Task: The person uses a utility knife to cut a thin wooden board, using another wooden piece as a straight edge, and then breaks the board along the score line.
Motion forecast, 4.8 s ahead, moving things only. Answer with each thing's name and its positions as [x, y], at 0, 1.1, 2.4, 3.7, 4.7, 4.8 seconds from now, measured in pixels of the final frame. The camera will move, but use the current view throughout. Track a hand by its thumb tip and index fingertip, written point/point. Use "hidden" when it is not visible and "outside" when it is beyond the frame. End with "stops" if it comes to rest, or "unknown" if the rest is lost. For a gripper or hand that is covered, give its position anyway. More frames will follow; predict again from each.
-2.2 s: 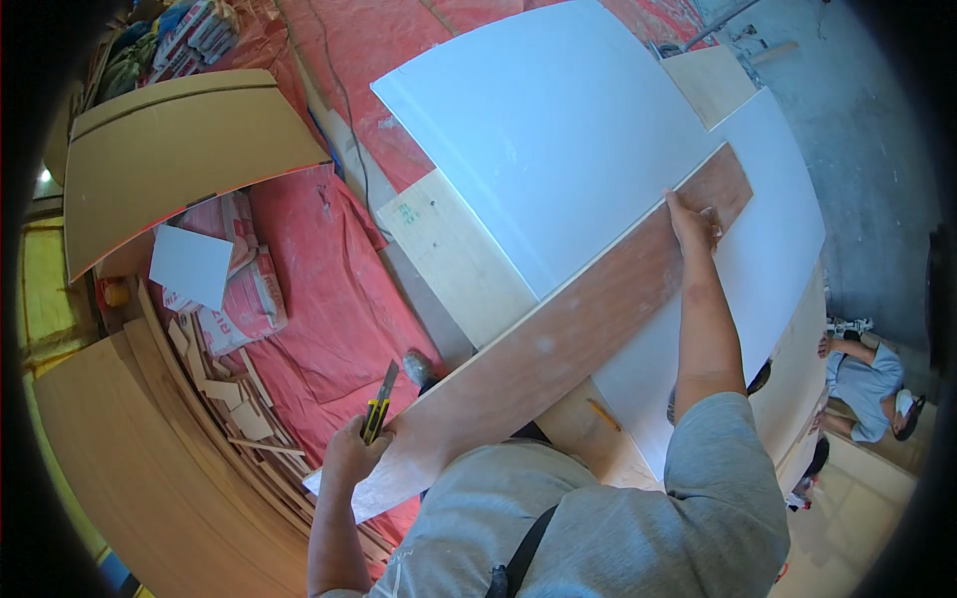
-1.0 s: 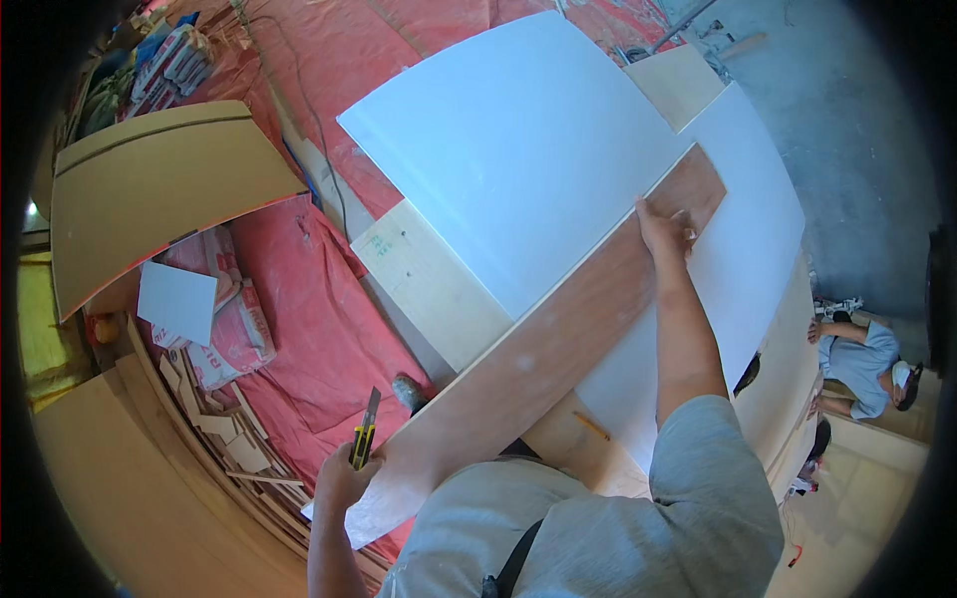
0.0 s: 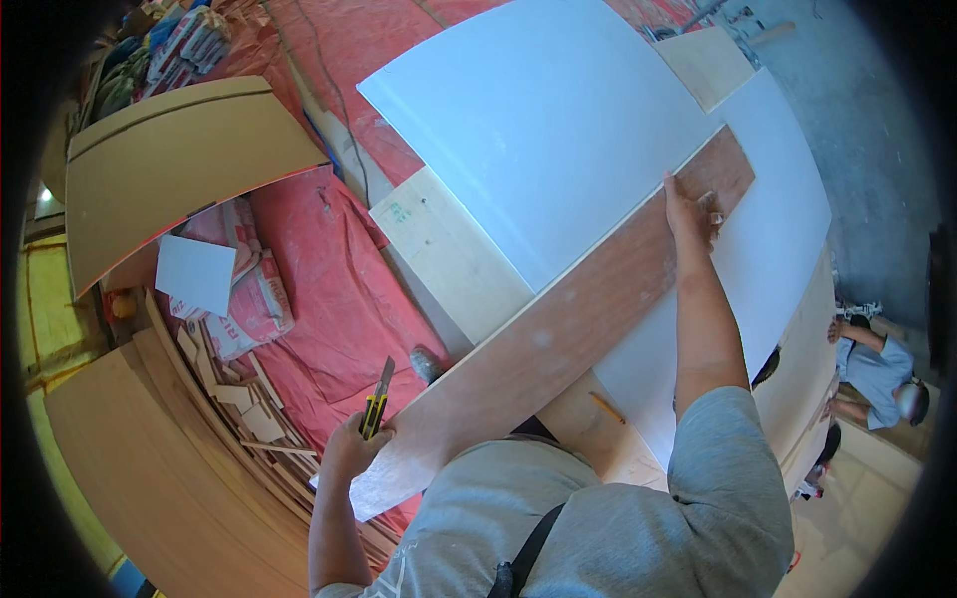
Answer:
long brown plywood plank: [531, 356] [552, 319] [631, 277] [634, 279] [592, 287] [586, 293]
yellow and black utility knife: [375, 405] [521, 267] [701, 137] hidden [681, 162] [669, 174]
left hand: [390, 434]/[370, 429] [517, 277]/[516, 304] [698, 140]/[685, 148] [700, 149]/[696, 143] [662, 176]/[650, 184] [651, 189]/[638, 196]
right hand: [666, 176]/[716, 197] [661, 177]/[711, 197] [670, 189]/[694, 187] stops

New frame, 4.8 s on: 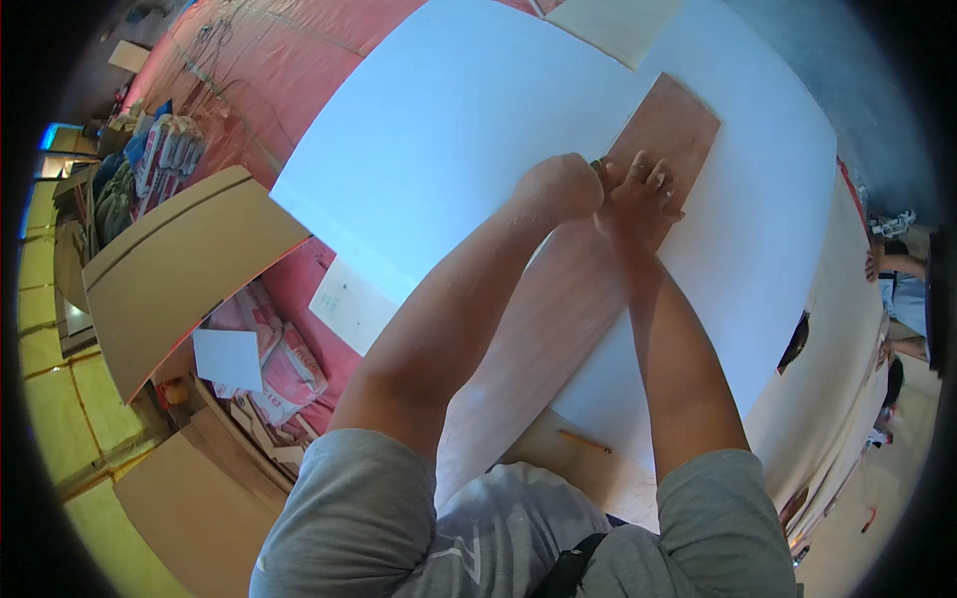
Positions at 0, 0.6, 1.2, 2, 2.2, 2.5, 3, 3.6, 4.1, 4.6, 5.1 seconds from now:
long brown plywood plank: [546, 321] [539, 336] [531, 350] [580, 305] [584, 301] [594, 304] [554, 314] [535, 343] [537, 336] [580, 303] [585, 304]
yellow and black utility knife: [597, 164] [503, 298] [434, 389] [635, 97] [645, 92] [659, 91] [604, 152] [469, 345] [454, 291] [648, 100] [657, 99]
left hand: [578, 191]/[568, 203] [492, 313]/[487, 317] [428, 397]/[427, 386] [628, 106]/[622, 113] [637, 107]/[632, 110] [646, 109]/[641, 108] [590, 178]/[586, 183] [458, 365]/[458, 355] [441, 313]/[444, 299] [635, 108]/[629, 113] [633, 116]/[628, 118]

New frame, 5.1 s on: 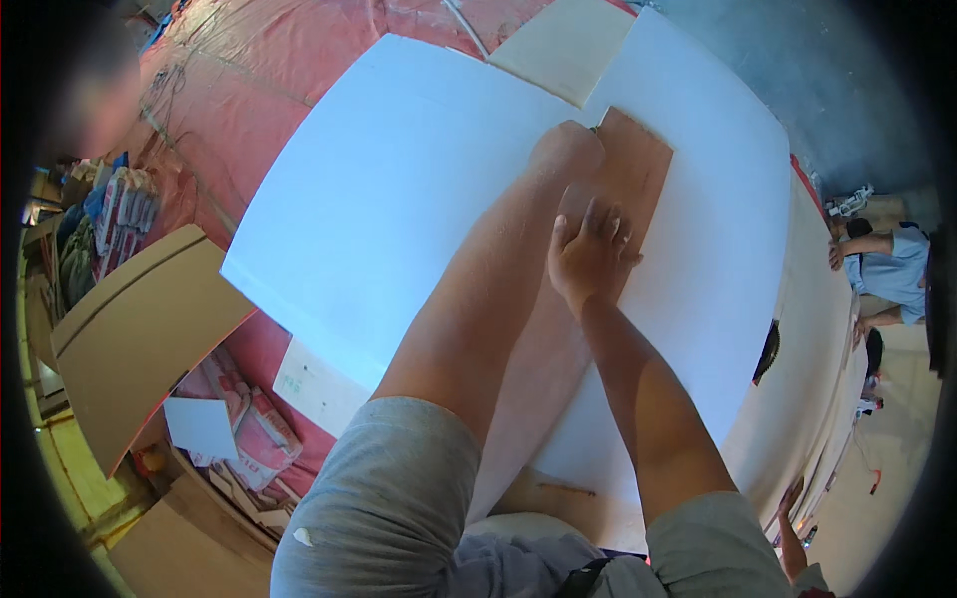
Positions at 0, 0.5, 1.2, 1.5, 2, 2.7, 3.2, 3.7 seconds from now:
long brown plywood plank: [541, 359] [489, 402] [494, 400] [513, 370] [534, 367] [491, 402] [490, 412] [511, 364]
yellow and black utility knife: [594, 130] [485, 303] [401, 387] [550, 157] [572, 116] [490, 299] [411, 458] [522, 183]
left hand: [570, 153]/[564, 154] [477, 319]/[474, 324] [392, 414]/[398, 398] [535, 167]/[534, 173] [575, 139]/[568, 140] [482, 318]/[480, 322] [400, 476]/[401, 464] [505, 196]/[507, 198]

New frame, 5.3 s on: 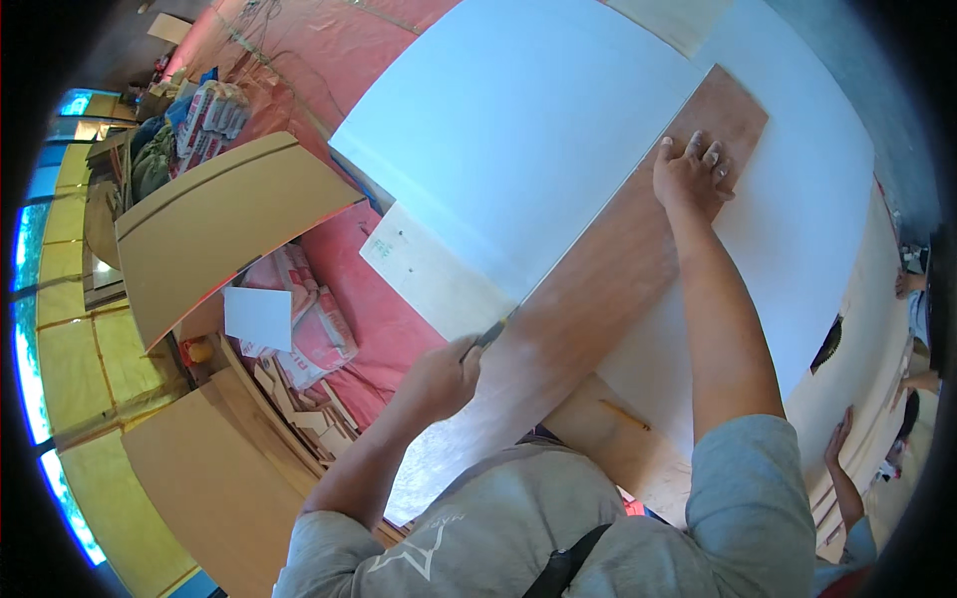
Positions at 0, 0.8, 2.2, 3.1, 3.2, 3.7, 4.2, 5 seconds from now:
long brown plywood plank: [568, 314] [527, 311] [360, 118] [463, 3] [480, 4] [507, 10] [503, 6] [494, 46]
yellow and black utility knife: [489, 335] [356, 378] [274, 75] outside outside outside stops
left hand: [475, 351]/[476, 341] [367, 387]/[353, 380] [271, 83]/[273, 70] outside outside outside outside outside
right hand: [674, 144]/[706, 136] [671, 147]/[725, 152] [598, 133]/[653, 204] [601, 15]/[635, 64] [611, 20]/[643, 67] [652, 52]/[677, 104] [653, 55]/[680, 103] unknown

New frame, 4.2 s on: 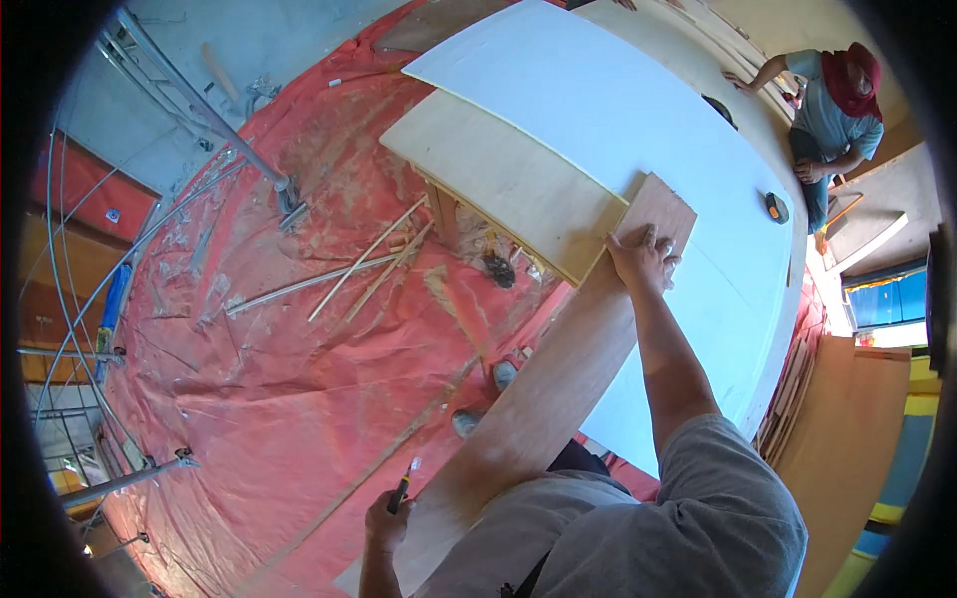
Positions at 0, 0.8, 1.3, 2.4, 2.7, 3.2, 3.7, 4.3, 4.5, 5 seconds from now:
long brown plywood plank: [546, 396] [547, 401] [546, 403] [583, 356] [586, 346] stops
yellow and black utility knife: [399, 492] [403, 493] [404, 492] [621, 199] [624, 202] [626, 200] [622, 211] [630, 199] [629, 194] [622, 196]
left hand: [412, 503]/[401, 498] [415, 506]/[404, 500] [416, 507]/[405, 499] [615, 202]/[611, 199] [621, 206]/[617, 202] [624, 206]/[619, 201] [619, 220]/[613, 218] [623, 203]/[617, 202] [626, 205]/[621, 202] [619, 199]/[611, 198]

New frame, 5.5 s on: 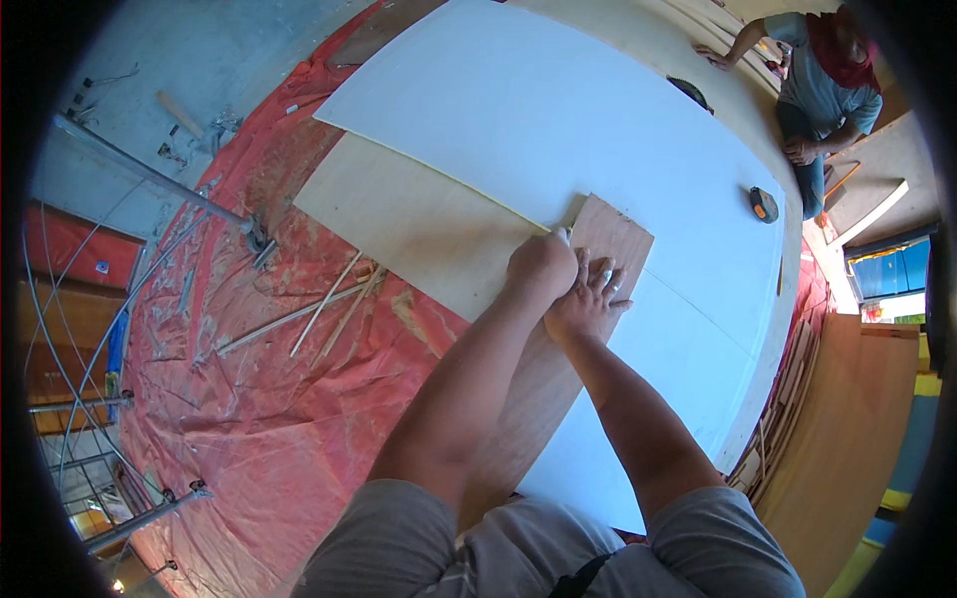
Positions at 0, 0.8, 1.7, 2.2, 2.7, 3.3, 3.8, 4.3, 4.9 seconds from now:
long brown plywood plank: [532, 401] [530, 401] [523, 400] [528, 399] [524, 398] [519, 398] [500, 410] [514, 477] [446, 493]
yellow and black utility knife: [565, 233] [563, 235] [547, 257] [566, 230] [557, 233] [543, 252] [401, 445] [419, 491] [354, 536]
left hand: [560, 246]/[554, 244] [558, 245]/[552, 242] [542, 261]/[537, 256] [560, 238]/[554, 232] [552, 242]/[547, 232] [533, 266]/[526, 253] [421, 455]/[397, 442] [438, 503]/[422, 488] [351, 552]/[339, 546]

